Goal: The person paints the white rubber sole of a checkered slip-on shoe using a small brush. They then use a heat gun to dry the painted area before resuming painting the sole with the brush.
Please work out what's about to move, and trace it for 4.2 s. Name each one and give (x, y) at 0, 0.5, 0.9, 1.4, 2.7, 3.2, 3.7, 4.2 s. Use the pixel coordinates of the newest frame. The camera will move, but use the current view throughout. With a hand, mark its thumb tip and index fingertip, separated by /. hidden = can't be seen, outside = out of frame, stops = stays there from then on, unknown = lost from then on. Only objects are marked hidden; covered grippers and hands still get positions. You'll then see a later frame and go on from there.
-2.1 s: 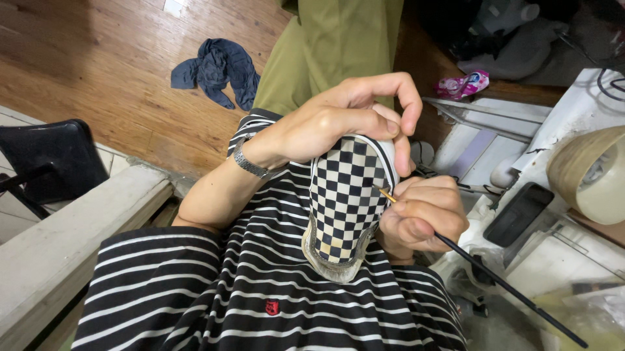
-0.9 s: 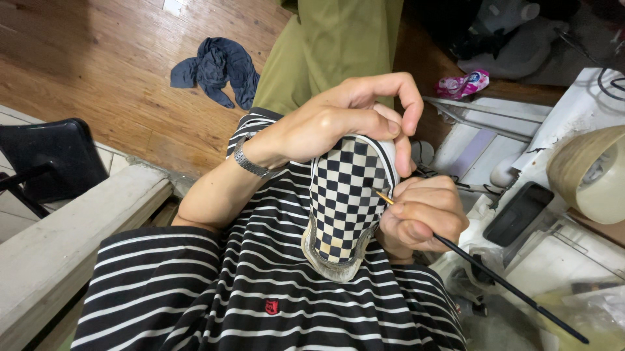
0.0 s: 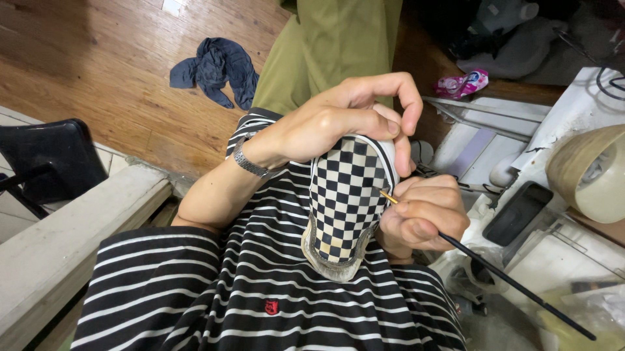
checkered slip-on shoe: (347, 203) (347, 202) (346, 202) (346, 203) (343, 204) (343, 204) (345, 201) (334, 190)
small black-handled paintbrush: (475, 255) (470, 254) (469, 254) (472, 256) (461, 253) (463, 252) (452, 218) (573, 179)
left hand: (398, 133)/(406, 129) (397, 132)/(407, 129) (397, 132)/(407, 129) (398, 134)/(404, 130) (396, 132)/(402, 130) (398, 133)/(405, 132) (398, 122)/(404, 121) (391, 96)/(408, 96)
right hand: (429, 230)/(406, 206) (427, 227)/(411, 200) (430, 229)/(408, 201) (423, 228)/(400, 204) (417, 228)/(395, 202) (423, 230)/(399, 203) (436, 213)/(414, 196) (570, 168)/(532, 159)

